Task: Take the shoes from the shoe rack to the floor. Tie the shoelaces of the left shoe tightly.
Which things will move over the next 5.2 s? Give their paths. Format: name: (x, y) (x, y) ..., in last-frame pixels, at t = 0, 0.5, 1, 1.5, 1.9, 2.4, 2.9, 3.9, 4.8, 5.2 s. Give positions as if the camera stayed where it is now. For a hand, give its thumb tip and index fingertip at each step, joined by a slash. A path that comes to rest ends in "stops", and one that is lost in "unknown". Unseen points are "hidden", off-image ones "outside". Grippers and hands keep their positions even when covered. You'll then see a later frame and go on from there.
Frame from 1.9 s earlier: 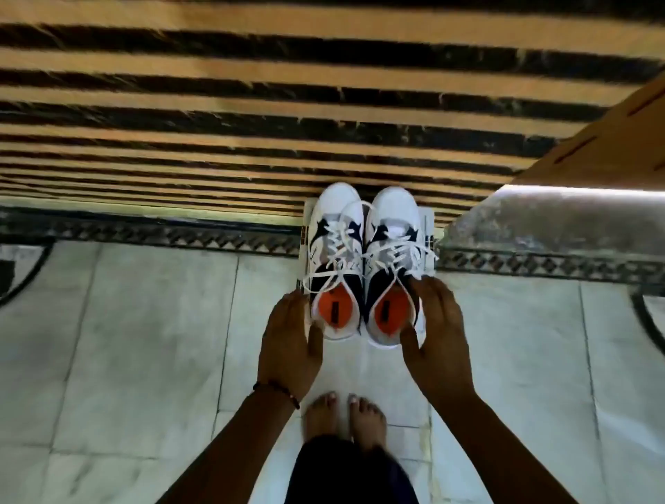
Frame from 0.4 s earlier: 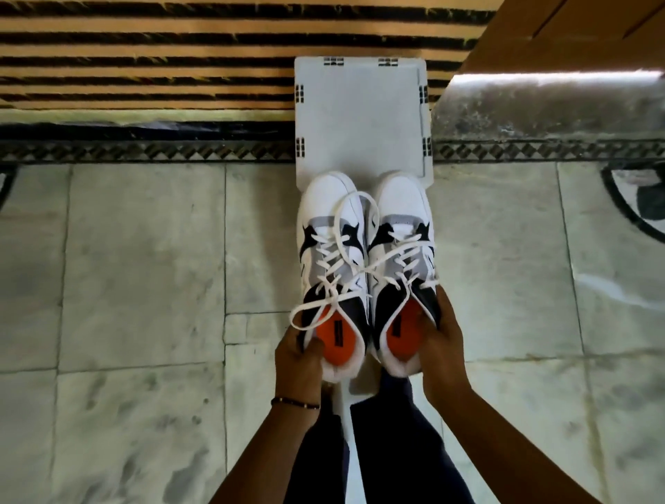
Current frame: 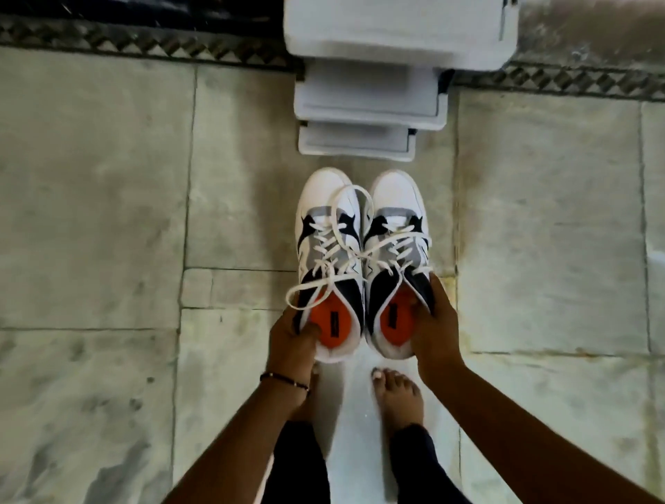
white and black sneaker with orange insole: (329, 264) (338, 228) (344, 242) (340, 242) (339, 242) (339, 243) (341, 250) (340, 248) (340, 241) (339, 238)
white and black sneaker with orange insole: (398, 264) (384, 230) (388, 247) (385, 253) stops
left hand: (319, 328)/(324, 304) (331, 266)/(336, 244) (344, 249)/(347, 229) (365, 227)/(360, 231) (335, 170)/(332, 179) (340, 216)/(337, 222) (356, 187)/(364, 198) (357, 222)/(350, 217) (300, 193)/(299, 191) (269, 214)/(267, 214)
right hand: (418, 300)/(414, 269) (400, 260)/(399, 232) (399, 244)/(401, 218) (383, 216)/(390, 192) (363, 217)/(372, 214) (339, 228)/(347, 232) (335, 221)/(334, 225) (348, 191)/(343, 206) (382, 185)/(395, 209) (406, 194)/(421, 217)

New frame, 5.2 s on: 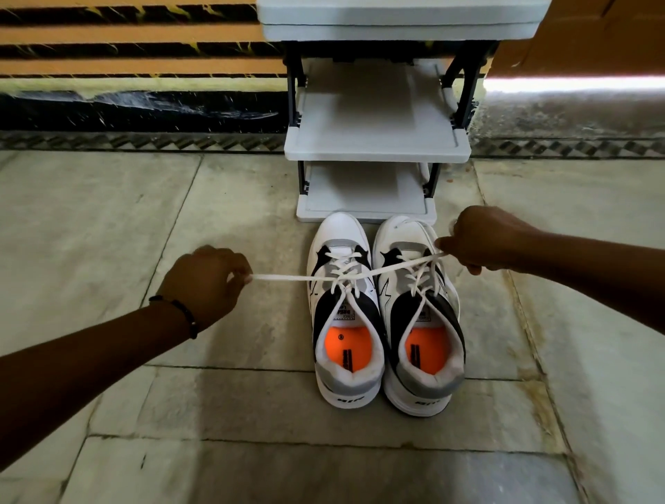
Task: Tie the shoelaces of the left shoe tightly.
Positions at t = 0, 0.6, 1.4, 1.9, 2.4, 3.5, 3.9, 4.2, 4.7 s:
left hand: (248, 274)/(246, 275) (333, 280)/(339, 278) (291, 280)/(301, 279) (317, 240)/(326, 267) (331, 261)/(344, 251) (343, 260)/(335, 263) (344, 258)/(336, 261) (347, 267)/(342, 259) (344, 277)/(353, 259)
right hand: (435, 238)/(464, 265) (357, 279)/(355, 275) (383, 282)/(368, 288) (359, 264)/(352, 274) (345, 250)/(334, 244) (343, 270)/(339, 271) (346, 263)/(338, 268) (349, 266)/(346, 264) (355, 268)/(338, 274)

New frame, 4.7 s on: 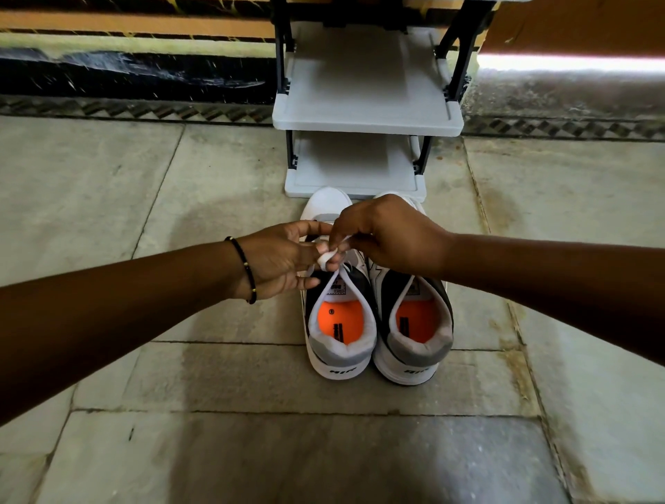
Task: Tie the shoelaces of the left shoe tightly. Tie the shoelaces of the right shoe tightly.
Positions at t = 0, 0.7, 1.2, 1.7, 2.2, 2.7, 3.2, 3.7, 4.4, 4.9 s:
white and black sneaker with orange insole: (337, 285) (336, 287) (334, 288) (332, 288) (328, 287) (326, 286) (339, 289) (333, 286) (358, 291) (358, 291)
white and black sneaker with orange insole: (407, 290) (407, 290) (407, 290) (407, 290) (407, 290) (407, 290) (407, 290) (410, 289) (414, 290) (423, 289)
left hand: (334, 249)/(343, 231) (335, 262)/(347, 224) (333, 246)/(346, 253) (316, 229)/(326, 234) (286, 238)/(293, 245) (288, 241)/(296, 243) (382, 314)/(353, 220) (315, 292)/(322, 235) (416, 253)/(416, 265) (433, 195)/(453, 208)
right hand: (346, 241)/(328, 247) (338, 243)/(341, 238) (326, 246)/(325, 223) (335, 245)/(353, 242) (358, 284)/(387, 294) (350, 283)/(383, 295) (401, 280)/(412, 280) (422, 268)/(426, 260) (434, 223)/(422, 240) (419, 235)/(408, 239)

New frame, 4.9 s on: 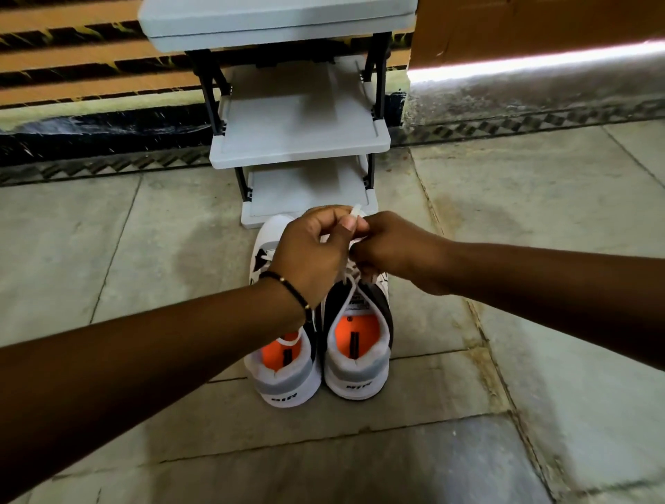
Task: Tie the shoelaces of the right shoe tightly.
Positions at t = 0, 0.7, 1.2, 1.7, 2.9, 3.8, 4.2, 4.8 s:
left hand: (351, 213)/(368, 223) (340, 246)/(357, 230) (364, 257)/(352, 249) (350, 247)/(369, 249) (343, 236)/(342, 240) (257, 260)/(288, 226) (316, 275)/(334, 270) (305, 269)/(311, 277)
right hand: (351, 251)/(338, 257) (351, 223)/(350, 249) (355, 245)/(356, 245) (359, 233)/(353, 234) (361, 206)/(355, 226) (406, 248)/(418, 233) (372, 283)/(380, 286) (402, 275)/(391, 271)

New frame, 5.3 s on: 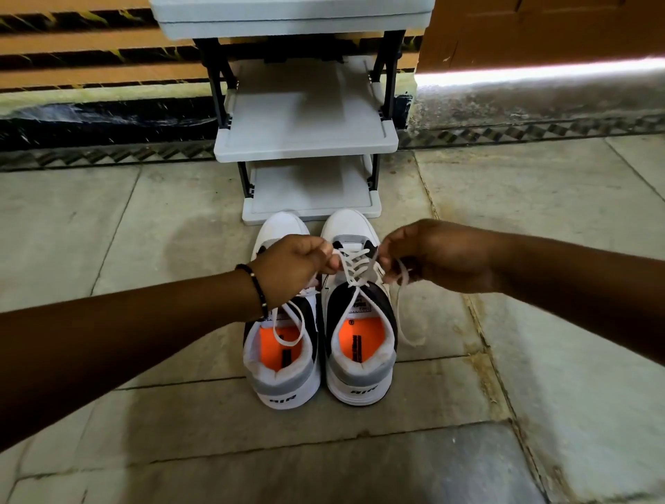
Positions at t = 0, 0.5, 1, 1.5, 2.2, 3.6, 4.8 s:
left hand: (334, 242)/(339, 269) (348, 250)/(366, 240) (362, 261)/(360, 258) (356, 251)/(351, 253) (354, 258)/(353, 249) (351, 254)/(353, 257) (304, 261)/(295, 262)
right hand: (379, 252)/(379, 265) (364, 238)/(346, 238) (370, 261)/(356, 253) (360, 261)/(360, 260) (364, 272)/(353, 270) (367, 254)/(369, 259) (411, 288)/(416, 282)

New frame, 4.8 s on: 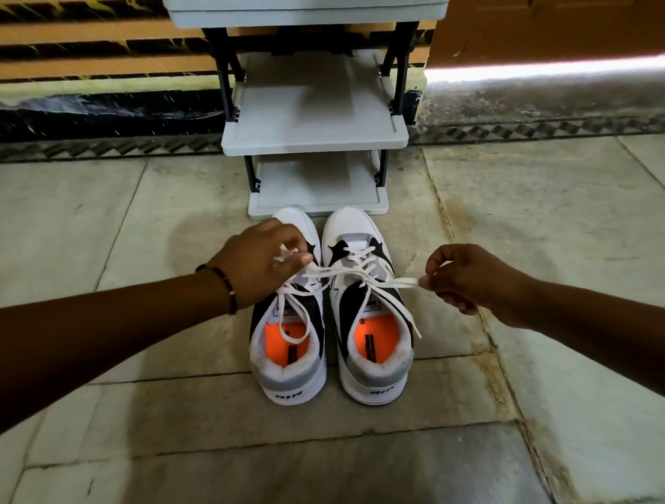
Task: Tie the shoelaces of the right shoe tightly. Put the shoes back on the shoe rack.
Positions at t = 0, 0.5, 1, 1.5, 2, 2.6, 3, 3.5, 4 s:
white and black sneaker with orange insole: (288, 308) (291, 297) (285, 269) (274, 251) outside hidden outside outside outside
white and black sneaker with orange insole: (365, 303) (362, 297) (358, 288) (358, 279) (345, 103) outside outside outside outside
left hand: (312, 256)/(303, 257) (290, 343)/(276, 275) (300, 316)/(272, 276) (292, 291)/(295, 273) (40, 156)/(18, 48) outside outside outside outside
right hand: (420, 285)/(426, 279) (366, 310)/(368, 269) (354, 294)/(379, 262) (362, 287)/(384, 262) (409, 110)/(403, 56) outside outside outside outside

